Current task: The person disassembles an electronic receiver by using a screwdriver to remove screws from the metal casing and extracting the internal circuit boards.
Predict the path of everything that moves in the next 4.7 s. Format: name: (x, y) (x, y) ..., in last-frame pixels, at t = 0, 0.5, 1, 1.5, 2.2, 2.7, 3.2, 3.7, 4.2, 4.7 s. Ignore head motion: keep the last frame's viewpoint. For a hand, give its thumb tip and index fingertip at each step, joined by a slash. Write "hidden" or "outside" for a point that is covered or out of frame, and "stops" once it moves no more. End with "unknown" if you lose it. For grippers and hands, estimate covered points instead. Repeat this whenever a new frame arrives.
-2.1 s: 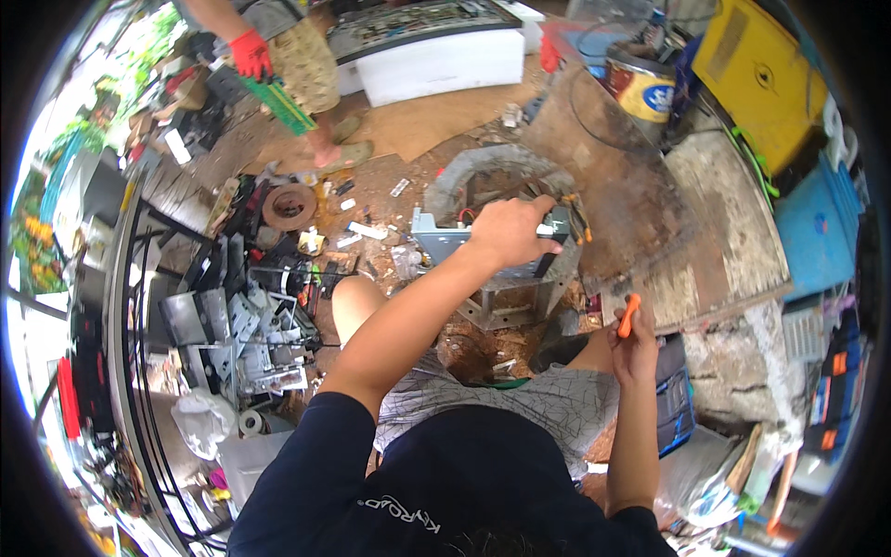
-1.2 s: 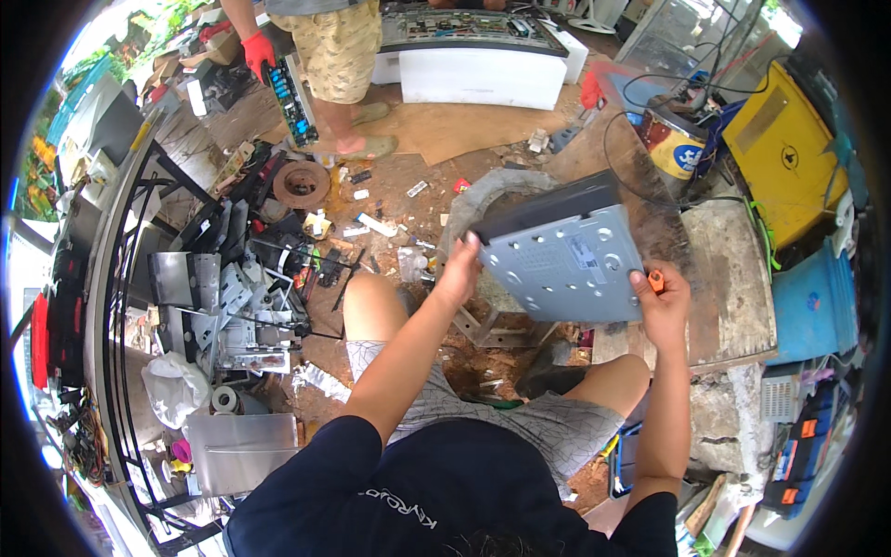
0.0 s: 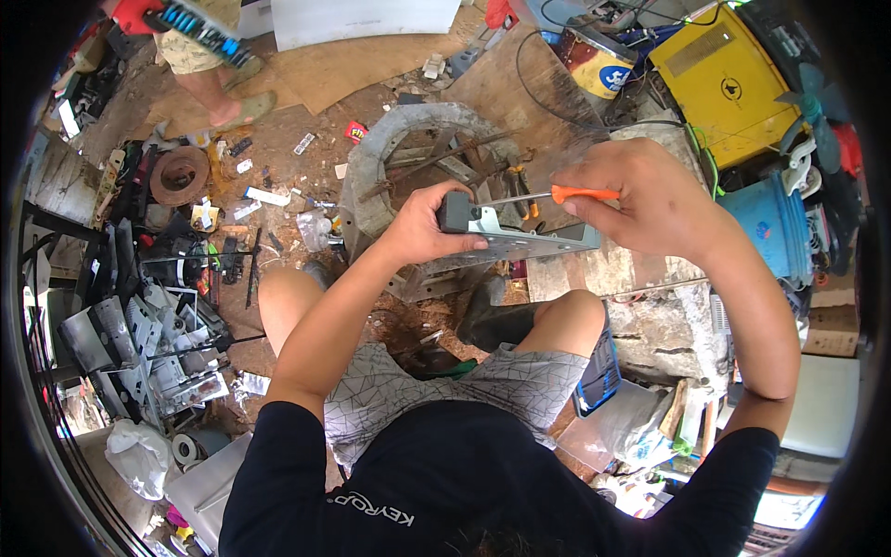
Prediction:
orange-handled screwdriver: (557, 194) (534, 184) (526, 187) (493, 182) (500, 191) (511, 163) (491, 160) (514, 162) (513, 158) (506, 159)
grey metal receiver chassis: (532, 240) (537, 241) (534, 230) (506, 223) (522, 230) (528, 225) (528, 229) (521, 225) (526, 229) (536, 227)
black plastic front panel: (454, 212) (469, 216) (471, 219) (460, 215) (470, 219) (461, 210) stops
right hand: (585, 207)/(570, 191) (549, 189)/(546, 182) (538, 185)/(565, 197) (554, 188)/(530, 178) (556, 193)/(557, 186) (537, 160)/(535, 143) (515, 170)/(490, 143) (544, 170)/(517, 131) (542, 169)/(504, 121) (539, 165)/(507, 122)

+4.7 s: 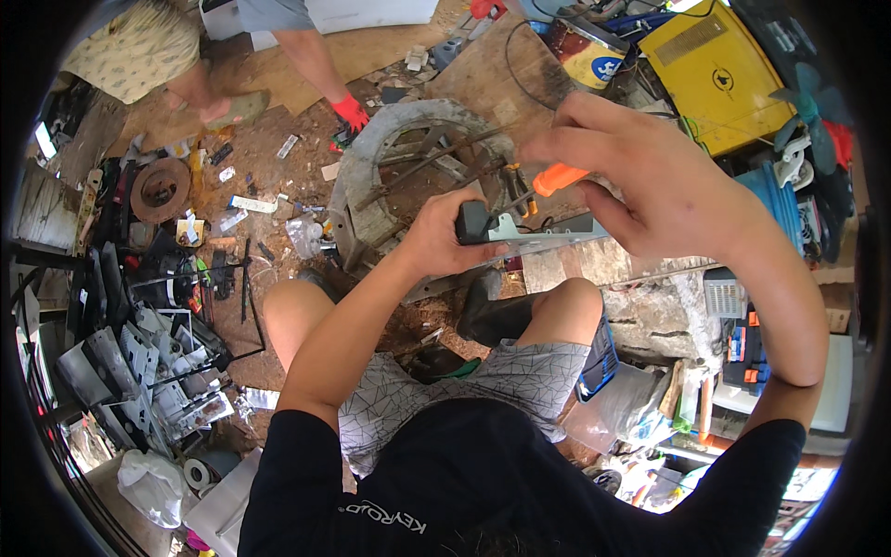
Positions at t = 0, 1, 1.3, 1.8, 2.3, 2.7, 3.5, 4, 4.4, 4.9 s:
orange-handled screwdriver: (542, 187) (546, 185) (551, 187) (549, 189) (629, 138) (579, 182) (559, 172) (551, 163) stops
grey metal receiver chassis: (548, 237) (544, 235) (546, 236) (543, 237) (549, 233) (541, 237) (517, 250) (508, 245) stops
black plastic front panel: (472, 221) (473, 220) (474, 220) (474, 221) (478, 220) (475, 222) (456, 229) (441, 233) (432, 227) (422, 231)
left hand: (498, 251)/(483, 212) (498, 251)/(485, 206) (500, 251)/(484, 205) (499, 252)/(484, 204) (503, 250)/(485, 209) (499, 251)/(483, 206) (480, 227)/(463, 201) (453, 210)/(438, 195) (466, 229)/(441, 196) (444, 249)/(438, 202)
right hand: (574, 193)/(543, 148) (581, 196)/(547, 139) (591, 193)/(561, 142) (586, 205)/(563, 163) (647, 155)/(643, 139) (585, 191)/(586, 182) (571, 184)/(566, 177) (561, 173)/(555, 168) stops

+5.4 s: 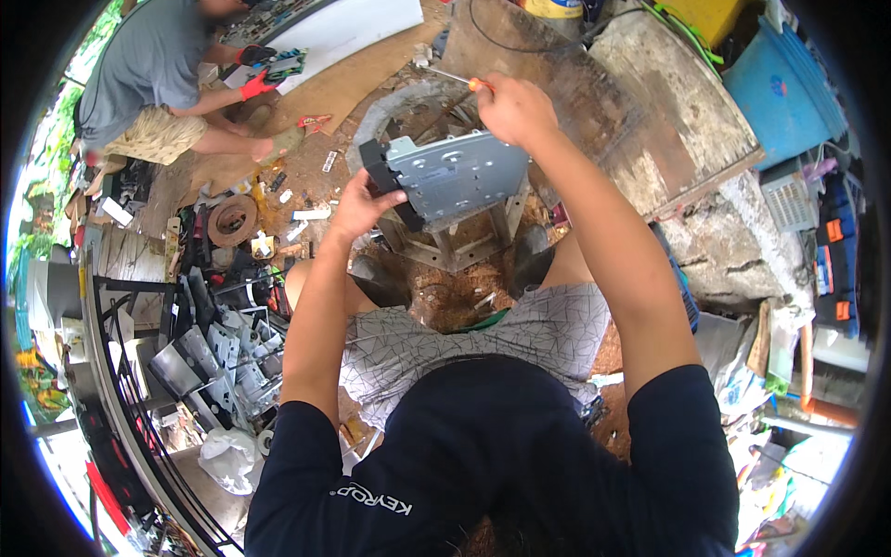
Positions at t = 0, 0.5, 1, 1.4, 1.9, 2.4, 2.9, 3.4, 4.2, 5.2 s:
orange-handled screwdriver: (473, 84) (472, 86) (473, 83) (470, 84) (477, 67) (543, 109) (604, 141) (614, 138) (468, 247) (465, 227)
grey metal receiver chassis: (462, 175) (458, 178) (458, 176) (457, 177) (455, 172) (461, 179) (489, 193) (489, 201) (450, 201) (449, 174)
black plastic front panel: (390, 185) (387, 189) (389, 191) (385, 193) (386, 188) (386, 194) (370, 175) (397, 120) (386, 156) (392, 171)
left hand: (404, 196)/(391, 170) (403, 204)/(396, 185) (405, 194)/(393, 165) (401, 195)/(393, 171) (403, 192)/(392, 172) (404, 204)/(396, 178) (380, 210)/(394, 153) (406, 145)/(396, 82) (375, 191)/(367, 180) (375, 190)/(391, 205)
right hand: (485, 89)/(488, 91) (482, 91)/(486, 92) (483, 89)/(486, 89) (477, 89)/(478, 87) (484, 74)/(484, 69) (544, 112)/(533, 108) (615, 149)/(588, 137) (619, 154)/(590, 137) (451, 258)/(463, 237) (463, 237)/(466, 227)

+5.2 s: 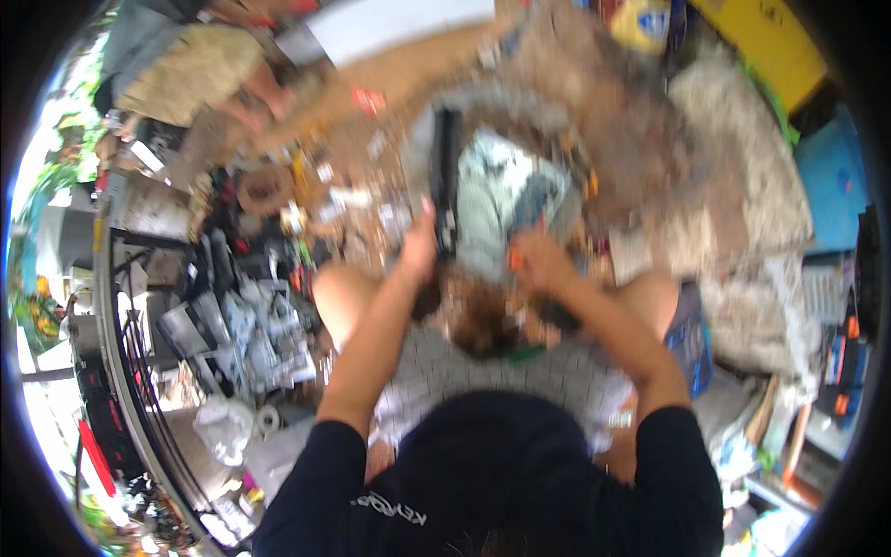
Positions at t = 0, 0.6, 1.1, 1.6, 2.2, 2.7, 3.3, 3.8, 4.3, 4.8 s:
orange-handled screwdriver: (515, 258) (506, 249) (503, 250) (502, 255) (495, 245) (512, 249) (517, 243) (517, 241) (498, 223) (498, 221)
black plastic front panel: (445, 181) (440, 183) (444, 182) (454, 182) (452, 181) (465, 180) (468, 165) (475, 171) (453, 184) (461, 182)
left hand: (425, 201)/(439, 215) (417, 200)/(450, 212) (421, 201)/(455, 214) (430, 203)/(460, 219) (433, 204)/(462, 217) (443, 199)/(467, 214) (451, 197)/(469, 208) (455, 196)/(463, 200) (438, 195)/(467, 208) (443, 200)/(459, 215)
right hand: (511, 267)/(516, 257) (514, 258)/(511, 243) (512, 258)/(508, 243) (509, 250)/(495, 270) (510, 260)/(505, 239) (511, 255)/(506, 256) (518, 240)/(525, 245) (521, 246)/(513, 238) (503, 218)/(513, 207) (511, 222)/(507, 191)

